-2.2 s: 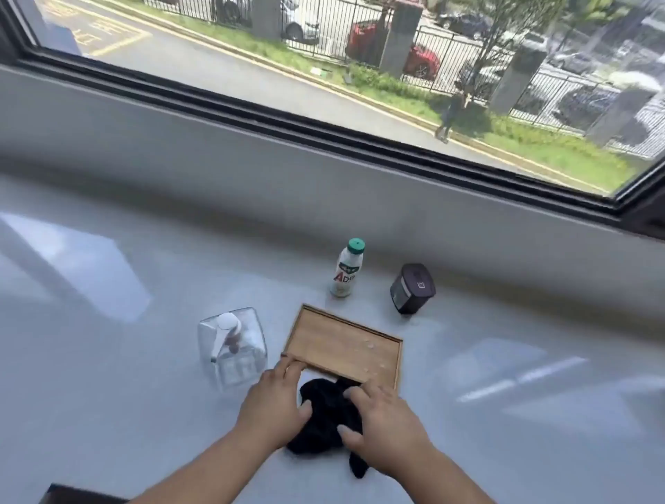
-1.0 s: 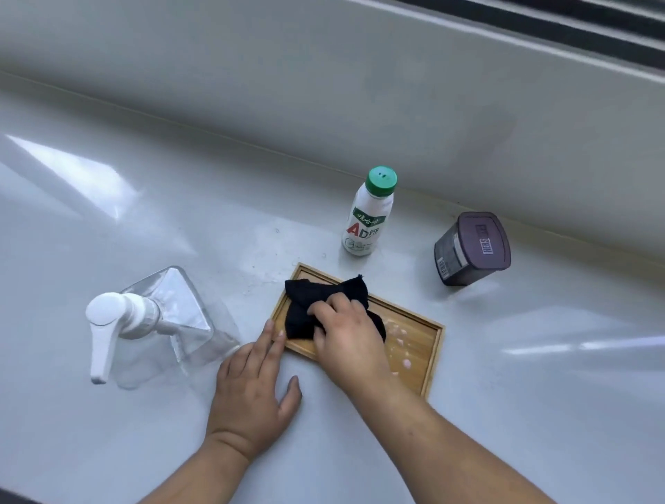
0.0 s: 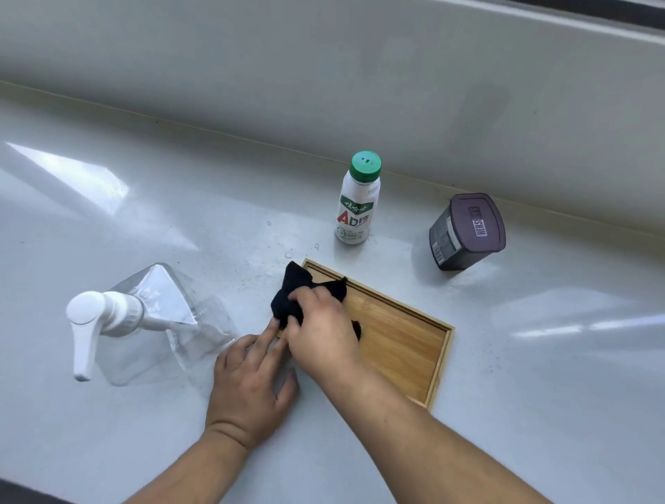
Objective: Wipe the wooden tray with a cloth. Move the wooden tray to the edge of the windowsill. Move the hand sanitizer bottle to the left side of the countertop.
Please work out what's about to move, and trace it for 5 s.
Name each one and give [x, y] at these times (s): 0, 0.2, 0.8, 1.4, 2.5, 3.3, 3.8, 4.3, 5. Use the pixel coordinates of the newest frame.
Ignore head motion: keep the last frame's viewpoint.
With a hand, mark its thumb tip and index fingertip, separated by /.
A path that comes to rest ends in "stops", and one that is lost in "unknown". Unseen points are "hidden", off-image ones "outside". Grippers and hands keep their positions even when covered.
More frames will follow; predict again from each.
black cloth: [306, 295] [336, 323] [317, 466] [313, 452] stops
wooden tray: [369, 333] [369, 333] [369, 333] [367, 337] [611, 363] [649, 305] [617, 268] [614, 256] [614, 256]
left hand: [288, 375]/[283, 335] [287, 373]/[282, 336] [286, 379]/[285, 343] [301, 331]/[293, 308] [582, 370]/[550, 343] outside/[641, 295] [639, 261]/[614, 256] outside/[634, 242] [217, 497]/[162, 397]
right hand: [295, 316]/[294, 295] [338, 352]/[329, 332] outside/[313, 476] [461, 349]/[464, 346] outside outside outside outside [507, 453]/[503, 353]

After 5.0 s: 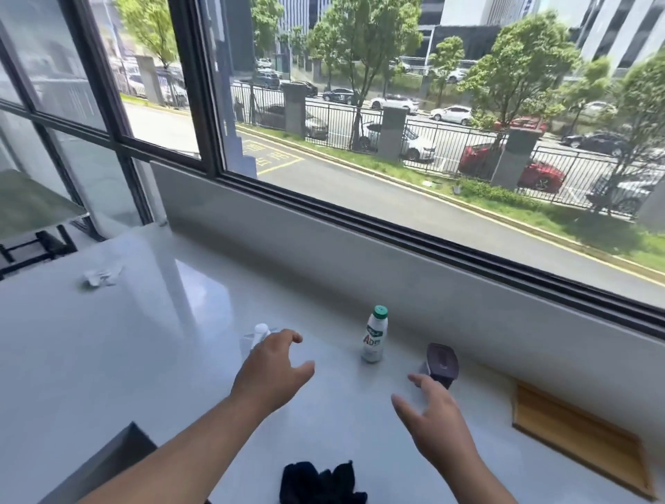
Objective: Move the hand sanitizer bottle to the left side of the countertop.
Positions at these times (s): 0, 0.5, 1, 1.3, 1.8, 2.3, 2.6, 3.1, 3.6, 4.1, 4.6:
clear pump sanitizer bottle: [259, 341] [259, 341] [259, 341] [263, 348] [207, 331] outside outside hidden hidden hidden hidden
left hand: [310, 360]/[301, 337] [176, 378]/[167, 352] [223, 371]/[214, 339] [262, 370]/[248, 324] [212, 350]/[193, 308] outside outside unknown
right hand: [396, 397]/[408, 377] [273, 390]/[298, 364] [288, 363]/[302, 353] [290, 373]/[293, 378] [237, 357]/[235, 366] outside outside outside outside outside outside

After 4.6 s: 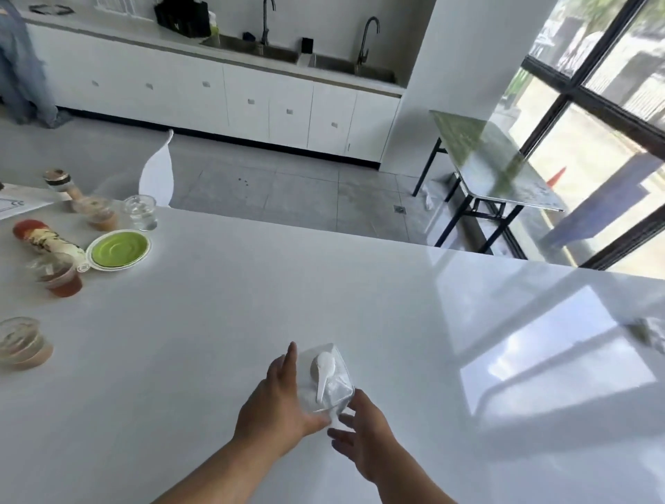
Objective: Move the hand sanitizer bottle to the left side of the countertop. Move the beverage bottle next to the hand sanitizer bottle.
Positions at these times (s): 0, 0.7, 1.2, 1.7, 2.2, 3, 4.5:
left hand: [336, 415]/[287, 342] outside unknown
right hand: [346, 394]/[334, 405] outside unknown

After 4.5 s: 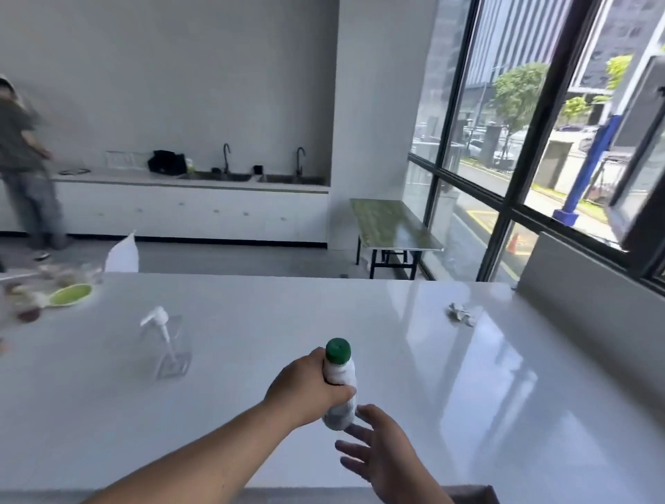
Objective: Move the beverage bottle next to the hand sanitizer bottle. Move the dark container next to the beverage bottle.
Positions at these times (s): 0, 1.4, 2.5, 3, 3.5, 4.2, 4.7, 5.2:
white beverage bottle with green cap: [339, 385] [224, 337] hidden hidden hidden hidden hidden hidden
left hand: [353, 388]/[339, 366] [234, 332]/[222, 325] [356, 385]/[387, 329] unknown
right hand: [360, 414]/[350, 416] [235, 342]/[231, 347] [392, 431]/[490, 440] unknown

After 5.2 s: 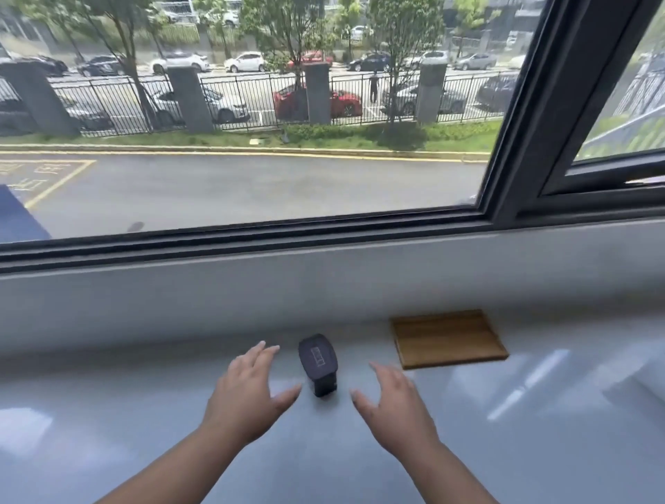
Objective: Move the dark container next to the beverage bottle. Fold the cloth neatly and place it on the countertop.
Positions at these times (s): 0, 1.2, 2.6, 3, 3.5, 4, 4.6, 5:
dark container with purple lid: [319, 365] outside hidden hidden hidden hidden hidden hidden
left hand: [300, 381]/[276, 341] outside/[46, 467] unknown
right hand: [355, 387]/[372, 361] outside unknown

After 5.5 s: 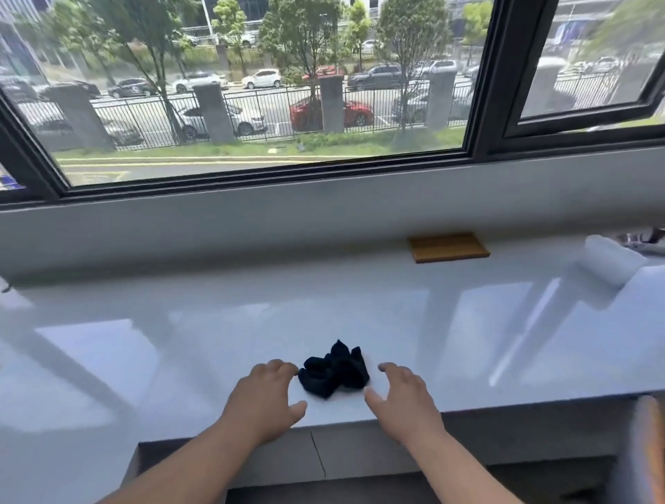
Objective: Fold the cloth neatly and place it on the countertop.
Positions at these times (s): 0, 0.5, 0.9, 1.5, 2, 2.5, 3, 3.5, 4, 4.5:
black cloth: [334, 371] [334, 371] [335, 357] [346, 227] [349, 193] [326, 199] [310, 226] [324, 231] [328, 248] [335, 234]
left hand: [303, 398]/[297, 365] [318, 365]/[319, 350] [328, 323]/[325, 325] [331, 206]/[328, 204] [358, 137]/[360, 139] [320, 122]/[322, 126] [269, 194]/[266, 191] [278, 222]/[272, 224] [319, 212]/[310, 217] [316, 216]/[309, 207]
right hand: [370, 387]/[380, 364] [355, 361]/[368, 347] [360, 346]/[362, 350] [385, 206]/[378, 202] [354, 207]/[347, 228] [337, 208]/[317, 232] [355, 210]/[350, 209] [369, 205]/[371, 209] [338, 214]/[336, 215] [341, 218]/[328, 210]

